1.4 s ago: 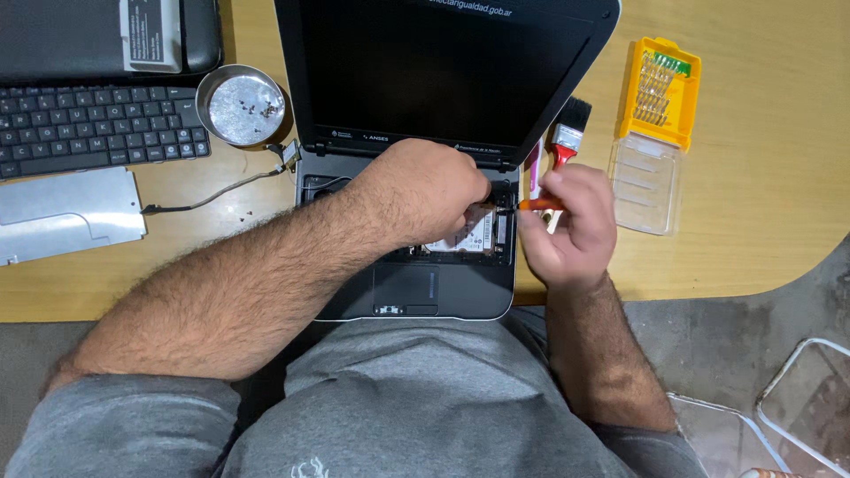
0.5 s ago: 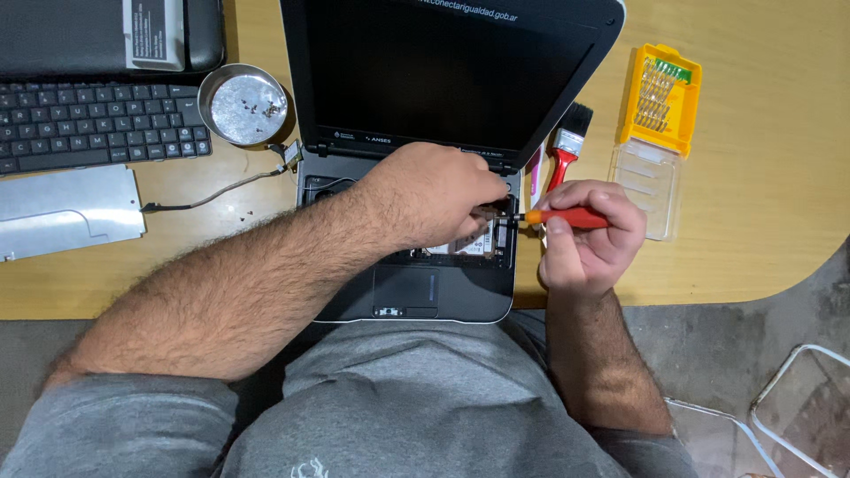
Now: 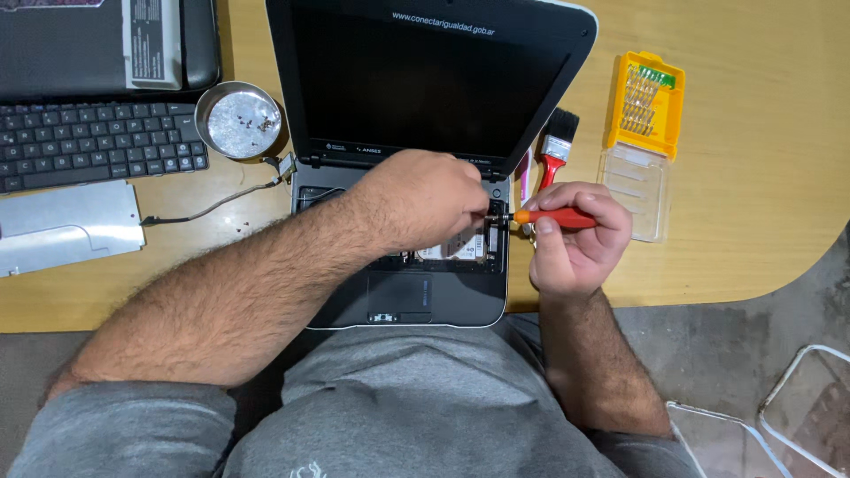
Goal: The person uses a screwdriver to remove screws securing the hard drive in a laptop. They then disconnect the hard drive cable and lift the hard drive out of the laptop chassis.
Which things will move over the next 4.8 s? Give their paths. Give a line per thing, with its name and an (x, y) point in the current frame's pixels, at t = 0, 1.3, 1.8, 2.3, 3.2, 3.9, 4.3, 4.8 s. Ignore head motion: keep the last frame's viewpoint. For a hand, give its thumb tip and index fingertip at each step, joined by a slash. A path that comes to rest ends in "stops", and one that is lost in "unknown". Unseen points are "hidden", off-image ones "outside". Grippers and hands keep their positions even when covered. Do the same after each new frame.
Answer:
orange-red screwdriver: (547, 218) (550, 216) (590, 235) (504, 236) (526, 223) (528, 221) (525, 220) (519, 223)
left hand: (474, 217)/(474, 221) (242, 235)/(251, 233) (262, 248)/(266, 238) (403, 327)/(398, 288) (400, 325)/(396, 285) (384, 243)/(386, 220) (403, 220)/(388, 213) (409, 242)/(392, 222)
right hand: (546, 213)/(585, 201) (546, 208)/(579, 202) (563, 230)/(572, 223) (491, 228)/(499, 245) (498, 218)/(503, 182) (495, 220)/(498, 190) (496, 219)/(498, 190) (490, 225)/(492, 190)

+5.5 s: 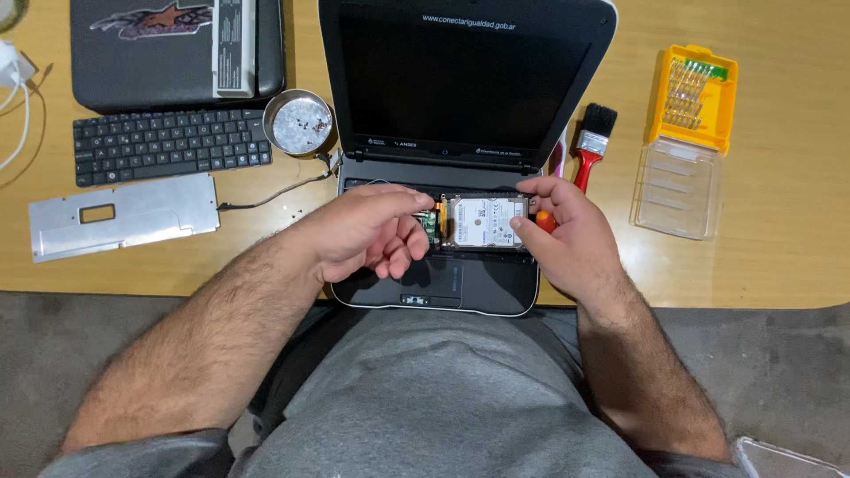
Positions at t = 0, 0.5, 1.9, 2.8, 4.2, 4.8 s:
orange-red screwdriver: (545, 220) (543, 218) (523, 267) (430, 230) (429, 227) (488, 209)
left hand: (424, 195)/(436, 202) (421, 187)/(434, 203) (406, 171)/(402, 167) (416, 219)/(404, 202) (422, 227)/(407, 207) (418, 228)/(409, 205)
right hand: (516, 222)/(519, 184) (514, 227)/(516, 185) (492, 241)/(476, 217) (422, 266)/(409, 263) (421, 263)/(411, 255) (448, 258)/(448, 239)

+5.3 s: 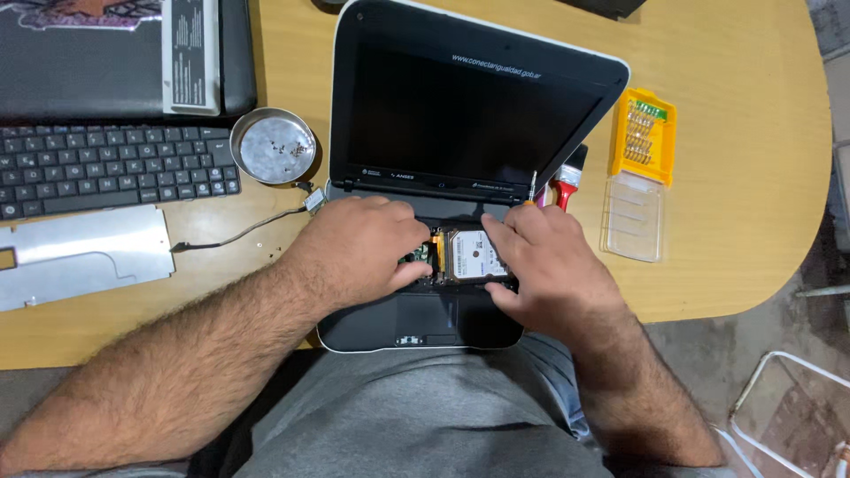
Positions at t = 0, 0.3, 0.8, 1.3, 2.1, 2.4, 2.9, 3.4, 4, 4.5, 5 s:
orange-red screwdriver: (530, 203) (540, 195) (600, 230) (659, 264) (677, 271) (676, 281) (730, 248) (682, 235) (702, 253) stops
laptop hard drive: (477, 254) (480, 253) (537, 264) (585, 292) (594, 272) (594, 275) (592, 266) stops
left hand: (426, 269)/(419, 239) (427, 261)/(422, 233) (426, 249)/(424, 224) (426, 254)/(427, 232) (428, 255)/(426, 234) (426, 255)/(425, 235) (422, 250)/(416, 222) (397, 362)/(406, 294) (459, 354)/(479, 288) (469, 345)/(478, 277) (505, 363)/(485, 266)
right hand: (488, 286)/(484, 220) (481, 283)/(497, 222) (530, 295)/(561, 240) (571, 311)/(605, 282) (573, 280)/(625, 283) (579, 312)/(615, 293) (707, 285)/(690, 252) (682, 246)/(684, 219) (534, 352)/(529, 348) (506, 342)/(510, 334) (501, 342)/(515, 324)

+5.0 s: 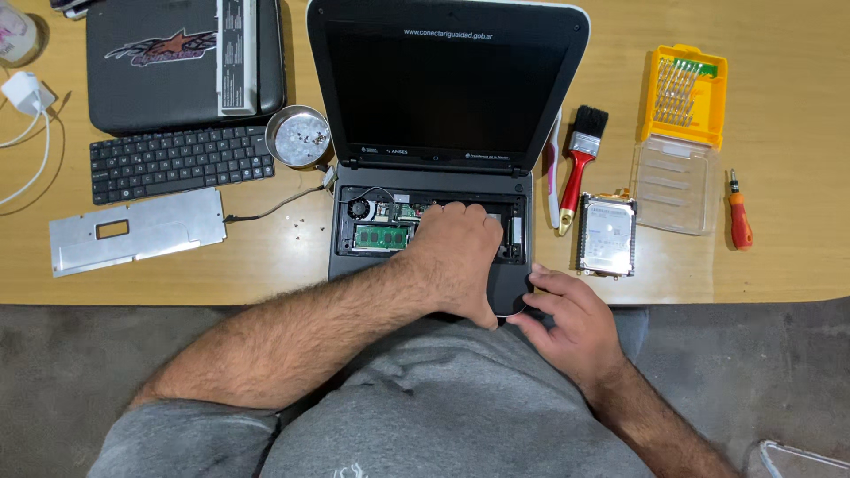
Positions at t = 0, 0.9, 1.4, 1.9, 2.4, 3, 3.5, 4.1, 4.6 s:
small silver wireless card: (328, 177) (330, 181) (331, 183) (327, 177) (328, 171) (375, 187) (377, 191) (382, 202) (380, 205)
left hand: (498, 327)/(485, 236) (322, 196)/(336, 184) (325, 195)/(322, 170) (328, 197)/(323, 168) (323, 170)/(315, 168) (372, 196)/(371, 188) (370, 191)/(374, 188) (377, 201)/(377, 197) (374, 199)/(373, 195)
right hand: (509, 314)/(522, 296) (512, 312)/(522, 290) (460, 297)/(463, 274) (390, 271)/(392, 250) (368, 247)/(365, 217) (385, 198)/(383, 183) (389, 199)/(382, 195) (390, 205)/(389, 207) (393, 204)/(388, 205)

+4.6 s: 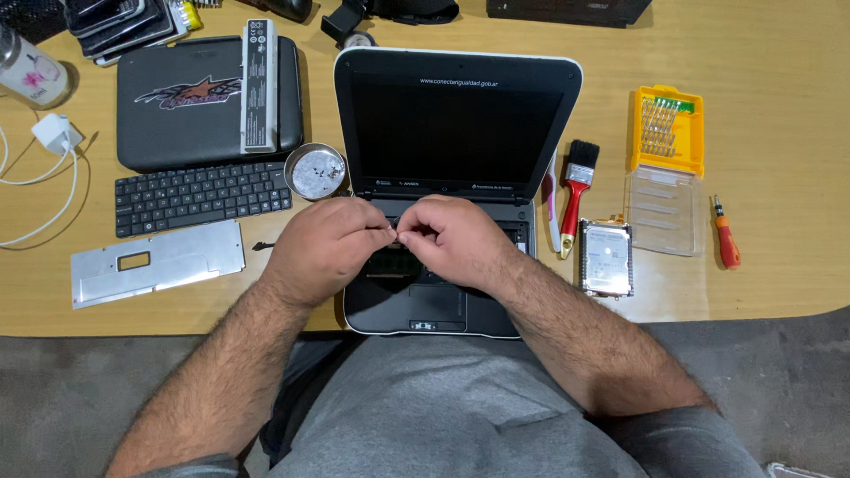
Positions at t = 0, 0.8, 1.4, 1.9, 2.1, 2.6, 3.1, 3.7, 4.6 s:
small silver wireless card: (394, 235) (375, 224) (360, 215) (271, 244) (278, 252) stops
left hand: (388, 230)/(388, 226) (398, 241)/(394, 239) (359, 221)/(356, 224) (262, 249)/(263, 251) (271, 255)/(270, 259) (260, 267)/(267, 265) (447, 347)/(462, 276) (469, 340)/(461, 277) (476, 348)/(466, 263)
right hand: (405, 235)/(400, 235) (406, 240)/(408, 242) (425, 230)/(422, 230) (464, 280)/(467, 282) (484, 294)/(486, 293) (518, 316)/(516, 296) (484, 344)/(478, 280) (486, 337)/(488, 274) (479, 350)/(497, 274)

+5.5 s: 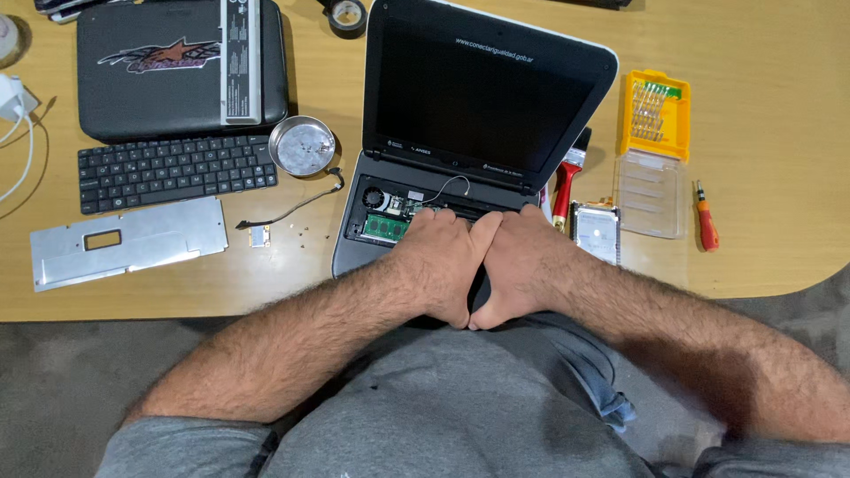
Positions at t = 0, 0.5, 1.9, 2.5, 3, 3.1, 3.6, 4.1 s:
left hand: (466, 325)/(488, 224) (472, 320)/(486, 239) (402, 308)/(408, 251) (404, 308)/(411, 251) (402, 315)/(404, 258) (389, 318)/(393, 260) (369, 328)/(378, 259) (367, 330)/(381, 259)
right hand: (463, 336)/(484, 256) (484, 334)/(489, 260) (477, 322)/(481, 253) (481, 326)/(478, 258) (480, 326)/(475, 255) (477, 326)/(476, 256) (483, 332)/(476, 258) (482, 340)/(478, 264)

